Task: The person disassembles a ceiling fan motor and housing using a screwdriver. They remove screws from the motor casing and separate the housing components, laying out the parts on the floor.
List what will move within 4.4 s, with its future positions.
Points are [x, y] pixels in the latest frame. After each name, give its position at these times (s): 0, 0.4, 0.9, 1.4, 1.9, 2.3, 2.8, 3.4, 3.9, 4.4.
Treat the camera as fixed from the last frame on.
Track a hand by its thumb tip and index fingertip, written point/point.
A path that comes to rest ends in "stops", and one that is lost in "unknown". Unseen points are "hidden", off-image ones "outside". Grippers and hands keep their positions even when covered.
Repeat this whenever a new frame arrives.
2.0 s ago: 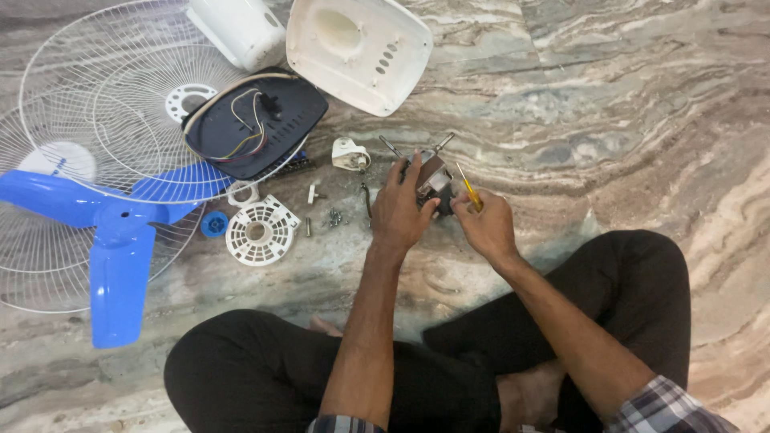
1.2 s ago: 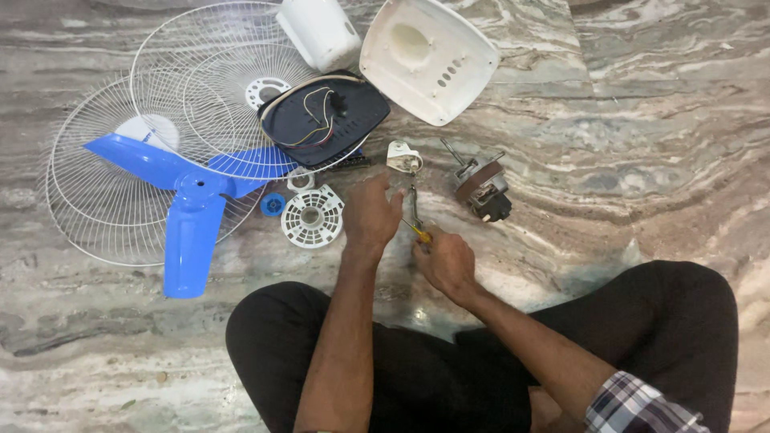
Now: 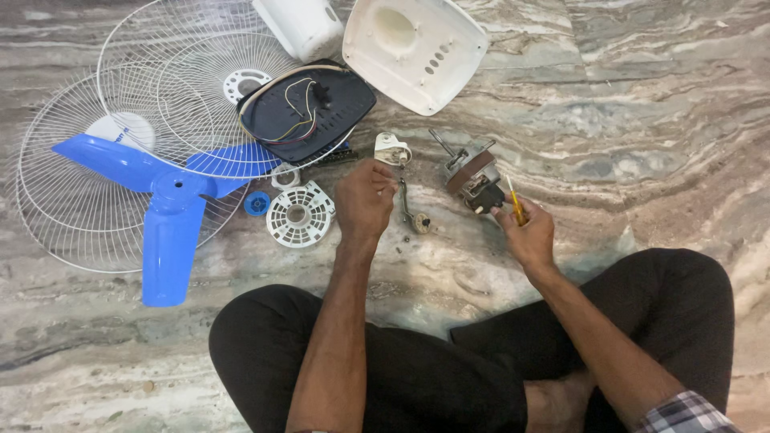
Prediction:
metal fan motor: [474, 177] [463, 165] stops
yellow-handled screwdriver: [516, 204] [484, 190] [488, 205] [494, 204] [496, 204] [494, 202] [492, 203] [521, 158] [495, 154] [496, 152]
gear with metal linkage arm: [416, 219] [416, 219] [416, 219] [416, 219] [416, 219] [422, 219] [404, 196] [408, 192] stops
left hand: [392, 186]/[388, 174] [409, 194]/[387, 183] [415, 190]/[401, 188] [401, 181]/[408, 188] [416, 195]/[411, 189] [436, 238]/[415, 202] [414, 216]/[393, 181] [424, 203]/[404, 178] [427, 205]/[408, 184] [428, 207]/[409, 185]
right hand: [495, 212]/[508, 194] [462, 202]/[484, 196] [477, 202]/[476, 208] [486, 201]/[479, 214] [487, 201]/[477, 211] [485, 200]/[476, 214] [484, 202]/[474, 213] [499, 172]/[511, 161] [490, 163]/[491, 154] [492, 167]/[493, 155]

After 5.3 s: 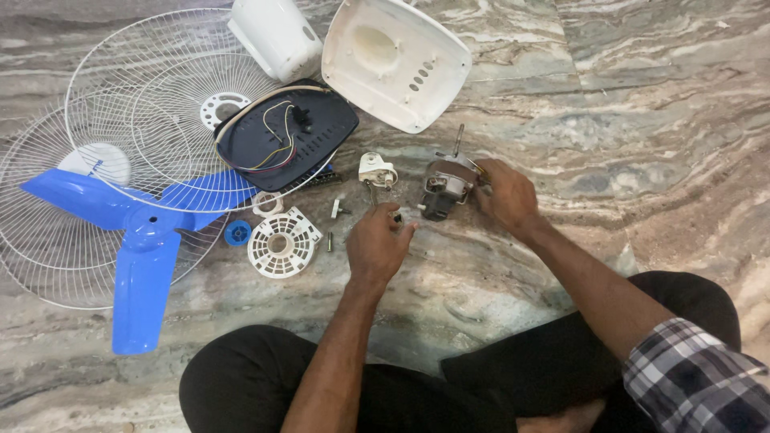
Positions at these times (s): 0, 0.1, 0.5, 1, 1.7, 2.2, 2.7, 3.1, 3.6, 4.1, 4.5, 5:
metal fan motor: [450, 183] [449, 183] [445, 181] [444, 178] [462, 218] [478, 199] [490, 217] [498, 217] [499, 216] [500, 213] [493, 216] [473, 197]
yellow-handled screwdriver: [479, 171] [481, 180] [499, 177] [498, 193] [498, 216] [500, 226] [514, 239] [518, 241] [522, 243] [527, 246] [526, 257] [511, 231]
left hand: [415, 228]/[396, 205] [421, 229]/[404, 206] [424, 229]/[407, 206] [420, 229]/[403, 206] [414, 203]/[396, 187] [444, 219]/[420, 181] [455, 221]/[458, 206] [488, 254]/[462, 198] [473, 233]/[473, 197] [469, 231]/[474, 195] [465, 230]/[470, 199] [445, 209]/[450, 185]
right hand: [476, 185]/[477, 162] [474, 195]/[480, 170] [473, 192]/[493, 164] [427, 191]/[465, 150] [478, 210]/[481, 199] [515, 187]/[478, 214] [530, 199]/[490, 218] [535, 200]/[499, 212] [531, 203]/[497, 217] [546, 211]/[519, 228] [536, 224]/[509, 227] [520, 193]/[492, 210]

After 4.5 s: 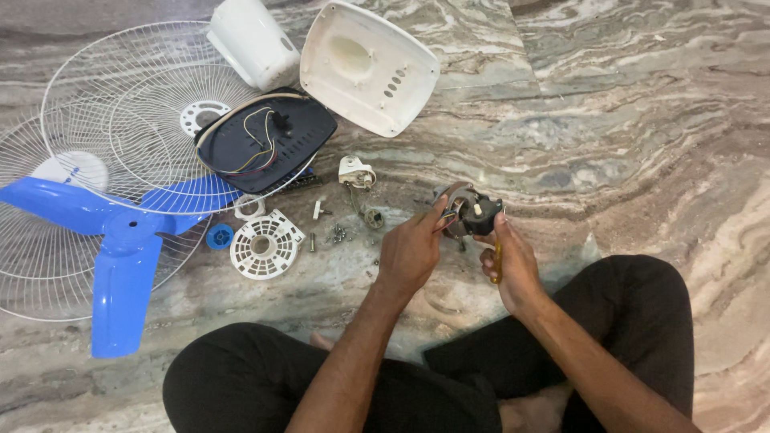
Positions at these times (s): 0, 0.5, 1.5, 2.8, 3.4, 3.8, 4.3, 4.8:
metal fan motor: [467, 210] [448, 195] [432, 186] [418, 191] [419, 194] stops
yellow-handled screwdriver: [498, 249] [484, 226] [492, 210] [440, 226] stops
left hand: [442, 226]/[445, 197] [423, 208]/[427, 185] [441, 212]/[412, 169] [409, 212]/[429, 167] stops
right hand: [505, 217]/[482, 223] [489, 190]/[466, 208] [487, 218]/[487, 194] [449, 237]/[447, 235] [448, 232]/[430, 242] stops

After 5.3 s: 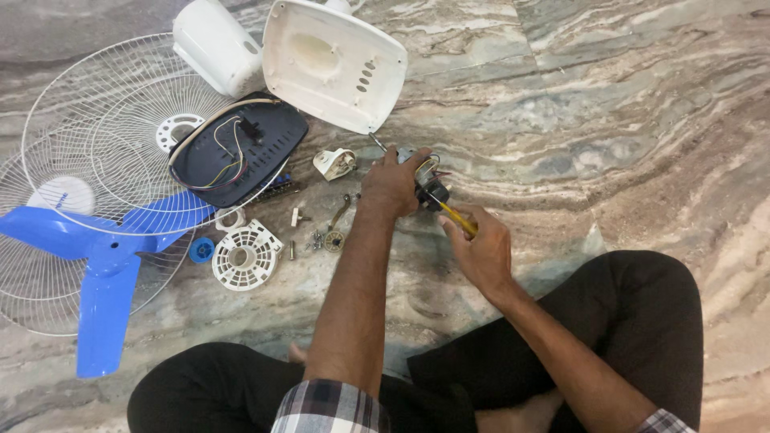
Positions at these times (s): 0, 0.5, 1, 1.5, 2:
right hand: [449, 218]/[458, 211] [453, 220]/[466, 209] [456, 217]/[458, 220] [459, 212]/[452, 228] [453, 213]/[448, 223]

